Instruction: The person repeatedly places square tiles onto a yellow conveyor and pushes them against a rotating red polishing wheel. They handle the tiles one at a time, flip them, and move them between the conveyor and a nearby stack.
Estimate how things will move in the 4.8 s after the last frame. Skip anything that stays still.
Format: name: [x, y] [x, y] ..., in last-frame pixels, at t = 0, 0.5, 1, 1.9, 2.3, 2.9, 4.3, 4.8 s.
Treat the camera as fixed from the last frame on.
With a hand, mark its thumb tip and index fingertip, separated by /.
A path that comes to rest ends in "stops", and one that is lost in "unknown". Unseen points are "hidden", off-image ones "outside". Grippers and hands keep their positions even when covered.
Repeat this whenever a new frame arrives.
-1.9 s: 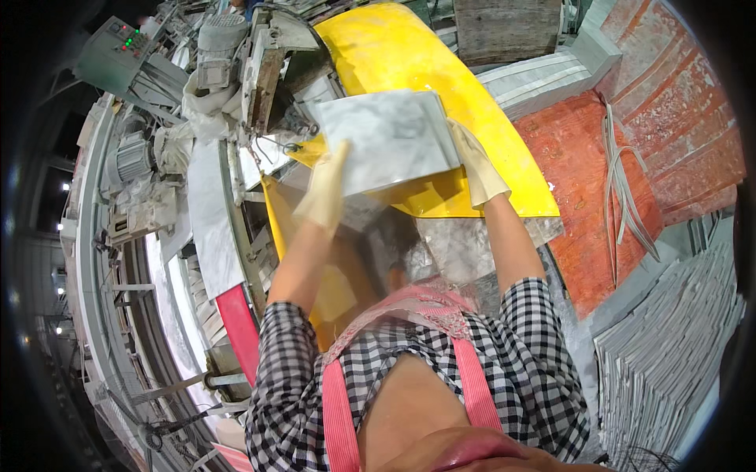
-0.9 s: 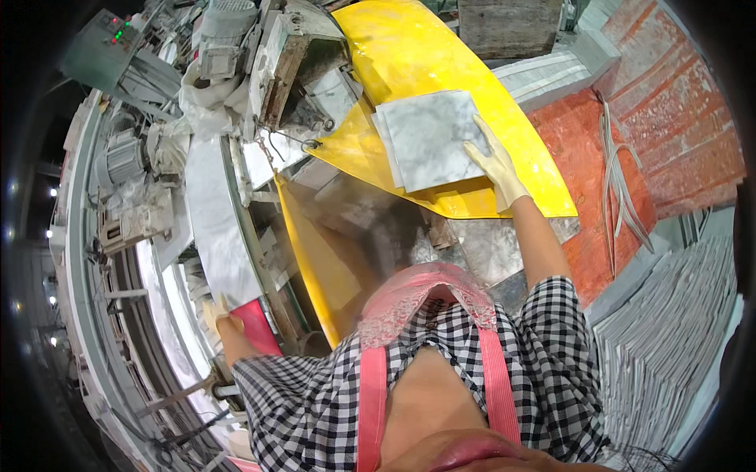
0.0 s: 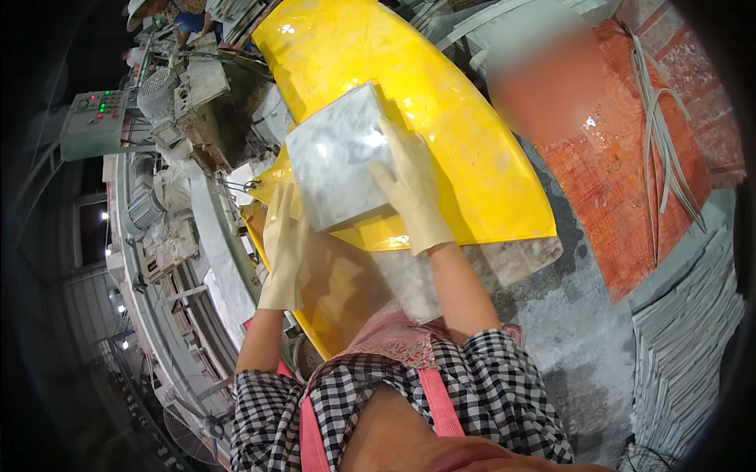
square gray-white marble tile: [343, 158] [341, 150] [332, 165] [295, 184] [295, 184] [295, 184] hidden hidden
square gray-white marble tile: [237, 300] [237, 300] [237, 300] [260, 297] [254, 306] [183, 298] [345, 147] [317, 162]
left hand: [300, 219]/[288, 188] [314, 222]/[300, 190] [335, 208]/[316, 181] [252, 305]/[248, 307] [240, 310]/[239, 313] [177, 309]/[183, 304] [323, 140]/[338, 139] [290, 160]/[306, 155]
right hand: [375, 164]/[386, 121] [366, 169]/[378, 126] [380, 161]/[382, 125] [422, 147]/[409, 114] [430, 138]/[422, 106] [405, 136]/[404, 100] [397, 131]/[422, 91] [369, 142]/[397, 99]

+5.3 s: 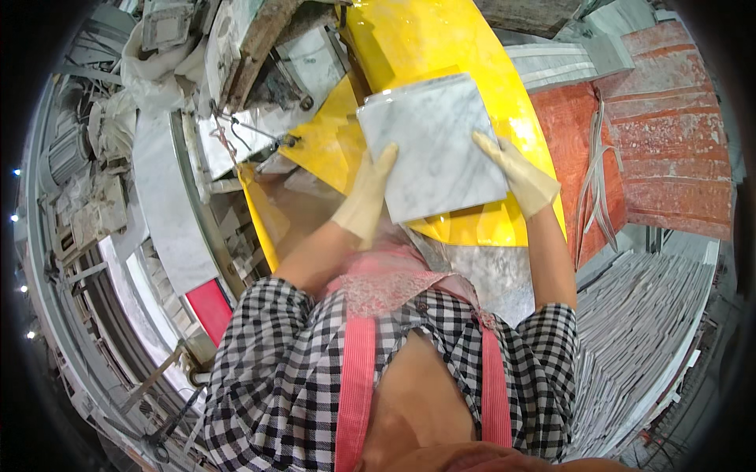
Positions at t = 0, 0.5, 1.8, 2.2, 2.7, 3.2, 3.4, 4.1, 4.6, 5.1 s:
square gray-white marble tile: [433, 150] [433, 129] outside outside outside outside outside outside outside hidden
left hand: [399, 145]/[394, 136] [399, 126]/[385, 123] [403, 12]/outside outside [372, 8]/outside outside outside [308, 151]/[310, 131] [233, 288]/[207, 285] [231, 294]/[212, 290]
right hand: [478, 136]/[472, 137] [488, 126]/[479, 134] outside outside [501, 199]/[506, 179] [498, 209]/[503, 186] [499, 207]/[503, 185] [485, 188]/[495, 165] [483, 178]/[493, 156] [485, 178]/[495, 155]

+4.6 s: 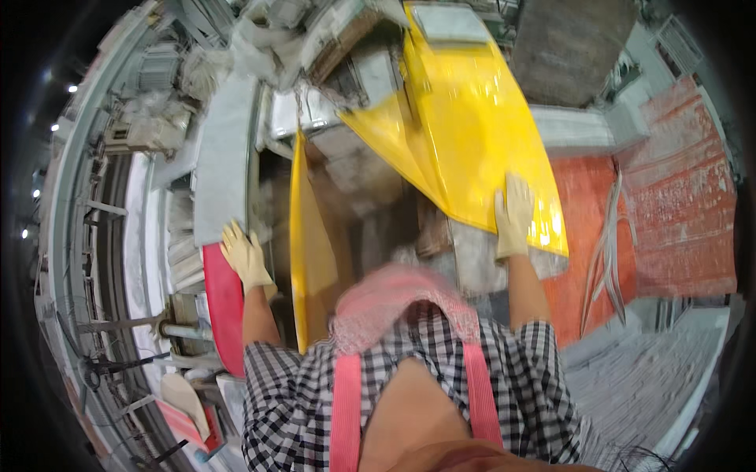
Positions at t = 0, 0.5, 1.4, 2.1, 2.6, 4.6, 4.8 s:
left hand: [250, 234]/[230, 219] [248, 234]/[232, 223] [250, 231]/[238, 222] [250, 229]/[239, 219] [251, 229]/[239, 218] [245, 250]/[231, 237] [246, 250]/[232, 236]
right hand: [499, 191]/[510, 173] [501, 191]/[512, 173] [504, 187]/[514, 170] [512, 186]/[524, 172] [514, 186]/[527, 172] [520, 202]/[527, 186] [525, 205]/[530, 188]

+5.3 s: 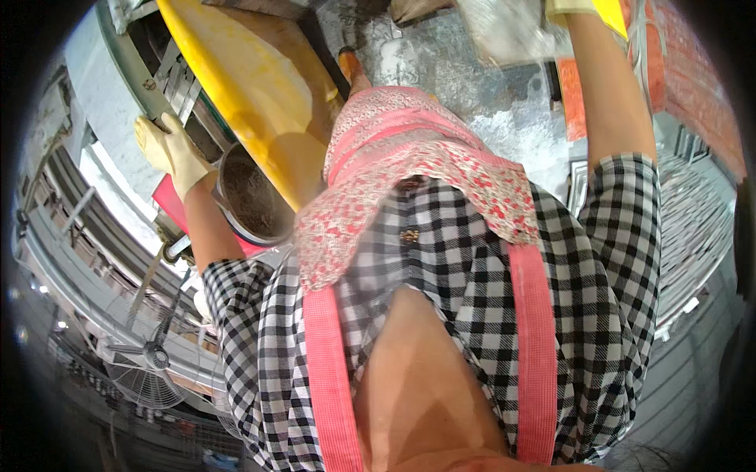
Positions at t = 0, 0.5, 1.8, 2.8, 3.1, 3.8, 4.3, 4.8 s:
square gray-white marble tile: [132, 151] [132, 151] [112, 177] [45, 216] outside outside outside outside
square gray-white marble tile: hidden hidden [85, 107] [85, 107] [85, 107] [90, 89] [120, 83] [110, 96]
left hand: [164, 116]/[144, 116] [206, 100]/[190, 94] [117, 191]/[109, 194] [51, 235]/[57, 212] outside [79, 130]/[76, 133] [87, 145]/[97, 135] [87, 160]/[85, 153]
right hand: outside [532, 145]/[533, 142] outside outside outside outside [552, 3]/outside [539, 12]/outside

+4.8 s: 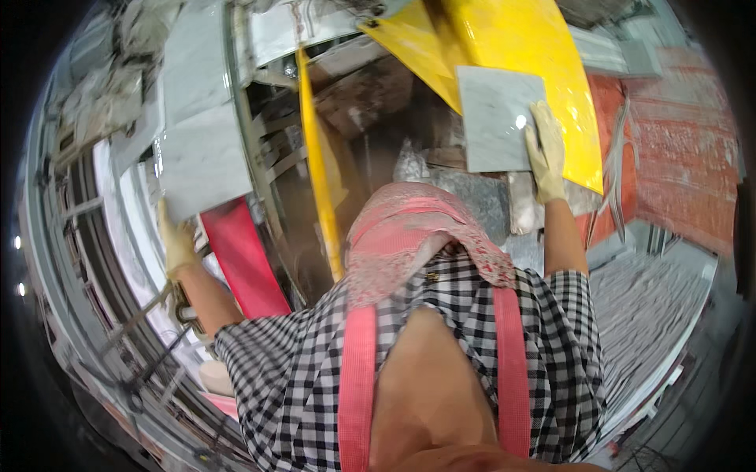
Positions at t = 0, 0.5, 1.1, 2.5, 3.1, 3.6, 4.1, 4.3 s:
square gray-white marble tile: [501, 119] [487, 105] hidden hidden hidden hidden hidden hidden
square gray-white marble tile: [203, 163] [206, 168] [460, 81] [508, 104] [485, 98] hidden hidden hidden
square gray-white marble tile: [196, 77] [196, 77] [196, 77] [187, 104] [239, 95] [523, 101] [515, 101] [518, 96]
left hand: [173, 203]/[170, 197] [179, 210]/[184, 202] [431, 90]/[434, 96] [154, 132]/[156, 134] [198, 141]/[204, 135] [477, 101]/[478, 109] [476, 101]/[450, 114] [487, 115]/[462, 119]
right hand: [529, 128]/[534, 107] [525, 109]/[526, 92] [500, 87]/[506, 64] [534, 116]/[539, 91] [524, 106]/[528, 86] [546, 105]/[550, 88] [531, 108]/[548, 86] [532, 105]/[552, 85]

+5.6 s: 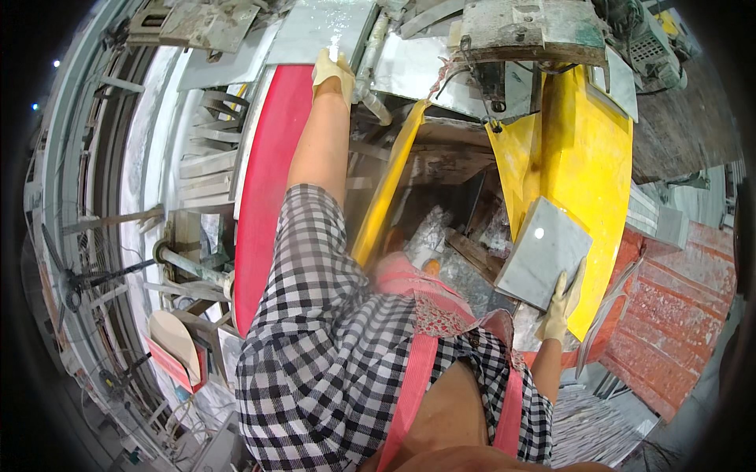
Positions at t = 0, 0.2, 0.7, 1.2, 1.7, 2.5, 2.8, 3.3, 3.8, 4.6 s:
square gray-white marble tile: [545, 254] [546, 256] [548, 244] [549, 259] [584, 220] hidden hidden hidden hidden hidden
square gray-white marble tile: [321, 35] [314, 32] [378, 75] [561, 258] [559, 250] [563, 257] [555, 242] [553, 226] [572, 230] [570, 255]
left hand: [325, 52]/[335, 56] [320, 40]/[332, 53] [347, 98]/[351, 103] [538, 254]/[528, 247] [544, 266]/[540, 263] [566, 298]/[559, 304] [565, 281]/[556, 295] [526, 208]/[501, 196] [546, 235]/[519, 229] [543, 247]/[537, 239]
right hand: [566, 272]/[585, 259] [566, 274]/[585, 261] [567, 262]/[584, 251] [571, 249]/[584, 234] [582, 259]/[588, 240] [607, 240]/[612, 224] [599, 214]/[600, 200] [593, 209]/[600, 196] [581, 241]/[596, 236] [578, 267]/[594, 261]

